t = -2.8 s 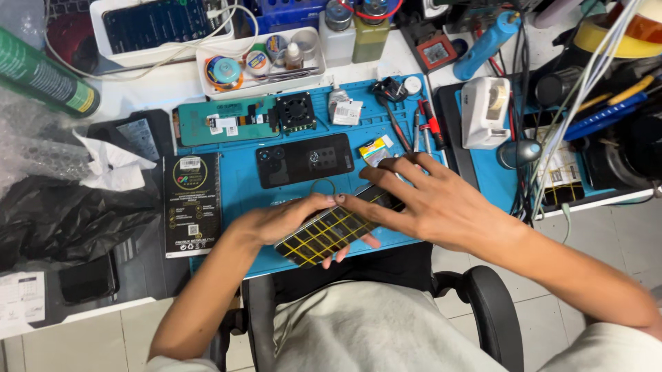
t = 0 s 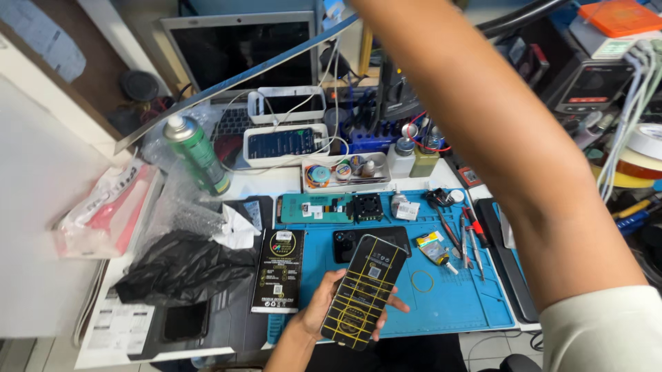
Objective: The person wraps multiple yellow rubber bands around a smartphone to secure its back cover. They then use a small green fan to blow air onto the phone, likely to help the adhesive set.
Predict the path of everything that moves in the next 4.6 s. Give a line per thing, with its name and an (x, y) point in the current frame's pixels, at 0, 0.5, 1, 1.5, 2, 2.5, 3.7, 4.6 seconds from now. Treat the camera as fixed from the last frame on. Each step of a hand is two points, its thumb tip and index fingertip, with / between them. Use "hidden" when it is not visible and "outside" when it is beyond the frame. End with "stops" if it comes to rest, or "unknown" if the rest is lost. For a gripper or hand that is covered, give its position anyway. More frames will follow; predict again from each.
smartphone wrapped in yellow rubber bands: (364, 291) (360, 254) (393, 268) (389, 292) (401, 291) (406, 292) (382, 271) (396, 305)
yellow rubber band: (422, 280) (422, 280) (422, 280) hidden hidden hidden (422, 287) (436, 273)
left hand: (346, 266)/(397, 285) (333, 230)/(392, 248) (367, 241)/(425, 259) (383, 258)/(414, 304) (395, 260)/(421, 307) (403, 268)/(419, 319) (365, 250)/(403, 274) (409, 285)/(407, 322)

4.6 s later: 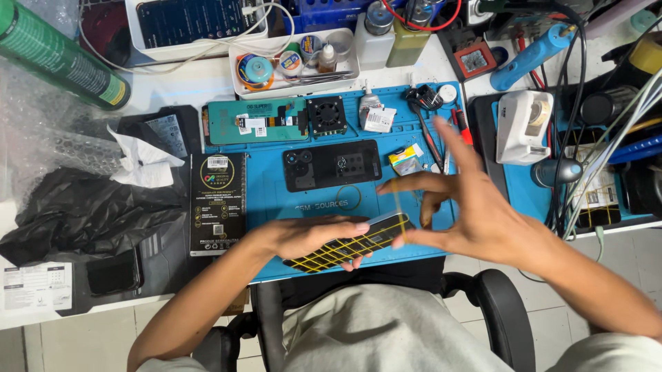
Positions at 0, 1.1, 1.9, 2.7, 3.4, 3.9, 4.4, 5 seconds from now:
smartphone wrapped in yellow rubber bands: (350, 245) (351, 232) (370, 230) (358, 215) (372, 227) (353, 242) (340, 244) (343, 245)
yellow rubber band: (398, 212) (424, 231) (392, 224) hidden hidden hidden hidden hidden
left hand: (365, 224)/(363, 259) (309, 201)/(389, 215) (375, 239)/(378, 230) (366, 222)/(360, 216) (370, 230)/(362, 241) (356, 224)/(355, 240) (355, 208)/(363, 252) (358, 210)/(365, 259)
right hand: (408, 233)/(439, 125) (459, 234)/(464, 149) (391, 232)/(389, 210) (393, 220)/(366, 187) (382, 241)/(360, 172) (398, 239)/(386, 214) (390, 256)/(358, 209) (401, 261)/(374, 206)

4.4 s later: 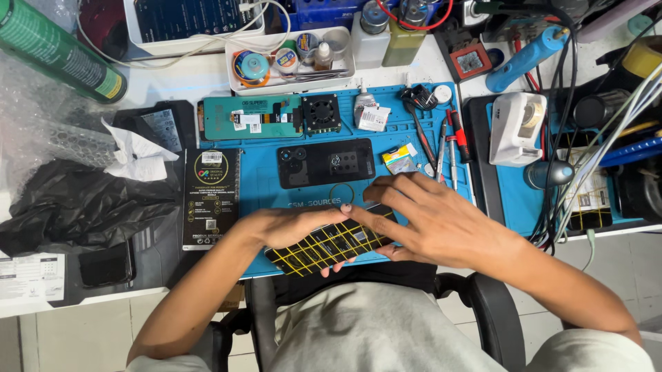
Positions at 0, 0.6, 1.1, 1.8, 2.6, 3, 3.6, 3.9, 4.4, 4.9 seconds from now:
smartphone wrapped in yellow rubber bands: (333, 241) (337, 242) (339, 245) (343, 248) (344, 245) (337, 240) (340, 239) (339, 240) (279, 242) (275, 247)
left hand: (349, 206)/(357, 250) (352, 207)/(359, 257) (355, 209)/(360, 263) (359, 207)/(368, 260) (374, 209)/(370, 263) (360, 202)/(366, 255) (360, 203)/(370, 251) (362, 206)/(366, 252) (272, 207)/(311, 237) (260, 219)/(305, 224)
right hand: (383, 255)/(352, 206) (393, 260)/(367, 204) (397, 258)/(370, 202) (403, 260)/(381, 206) (398, 258)/(388, 208) (399, 255)/(377, 203) (400, 249)/(395, 196) (398, 250)/(392, 199) (284, 116)/(275, 67) outside

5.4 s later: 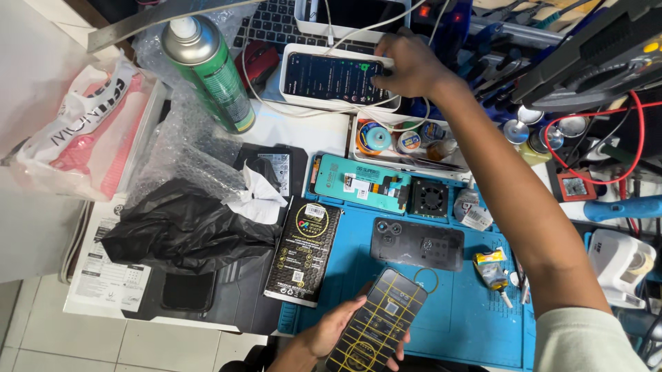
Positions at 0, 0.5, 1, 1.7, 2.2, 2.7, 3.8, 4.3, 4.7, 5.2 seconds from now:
smartphone wrapped in yellow rubber bands: (376, 323) (375, 324) (376, 322) (379, 314) (378, 316) (378, 317) outside outside (498, 359) (483, 366)
left hand: (365, 295)/(405, 309) (362, 295)/(403, 305) (364, 293)/(402, 301) (365, 284)/(405, 295) (364, 286)/(406, 298) (364, 285)/(404, 297) (500, 352)/outside outside/(523, 314) outside/(539, 339) outside/(541, 316)
right hand: (373, 82)/(380, 55) (346, 122)/(349, 62) (348, 123)/(339, 58) (349, 121)/(341, 57) (347, 124)/(340, 57) (347, 125)/(351, 56) outside/(527, 355) outside outside/(578, 362) outside/(550, 357)

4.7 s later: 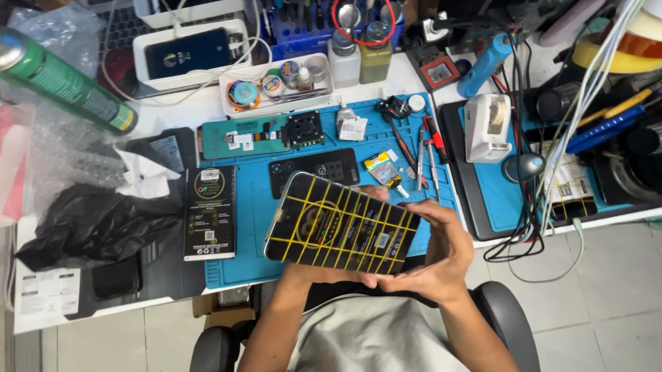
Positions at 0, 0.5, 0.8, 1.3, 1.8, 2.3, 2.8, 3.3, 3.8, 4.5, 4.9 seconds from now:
smartphone wrapped in yellow rubber bands: (341, 225) (327, 235) (324, 236) (311, 239) (300, 220) (267, 217) (318, 232) (317, 231) (286, 203) (316, 189) (308, 163)
small green and black fan: (304, 129) (304, 129) (304, 129) (304, 129) (304, 129) (304, 129) (304, 129) (304, 129) (309, 125) (343, 149) (331, 143)
left hand: (378, 285)/(364, 192) (355, 295)/(360, 171) (353, 298)/(373, 206) (347, 291)/(351, 209) (302, 297)/(300, 170) (248, 241)/(274, 180) (285, 238)/(329, 202) (282, 234)/(331, 198) (248, 202)/(297, 173) (282, 177)/(330, 169) (274, 163)/(319, 161)
right hand: (375, 271)/(415, 204) (364, 267)/(391, 208) (358, 272)/(390, 207) (343, 269)/(387, 212) (339, 274)/(365, 212) (329, 274)/(344, 226) (440, 248)/(435, 253) (385, 199)/(386, 183) (317, 150)/(302, 109) (345, 180)/(327, 107) (340, 173)/(318, 96)

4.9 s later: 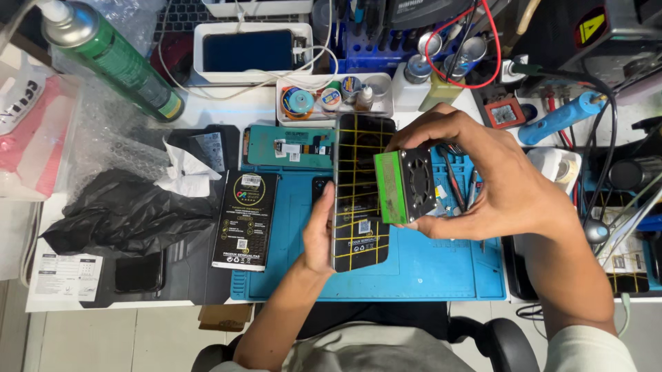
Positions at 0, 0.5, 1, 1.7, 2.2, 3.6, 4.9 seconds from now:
smartphone wrapped in yellow rubber bands: (362, 192) (357, 209) (362, 212) (365, 210) (355, 197) (359, 204) (357, 207)
small green and black fan: (405, 186) (408, 185) (410, 157) (403, 169) (377, 270) (392, 247) (422, 149)
left hand: (327, 187)/(373, 193) (318, 213)/(375, 190) (333, 207)/(391, 193) (335, 210)/(389, 192) (322, 199)/(376, 179) (328, 200)/(382, 196) (315, 197)/(388, 185)
right hand: (417, 224)/(413, 144) (422, 224)/(414, 144) (414, 198)/(422, 119) (411, 208)/(415, 131) (403, 293)/(366, 233) (412, 269)/(386, 208) (426, 188)/(438, 113)

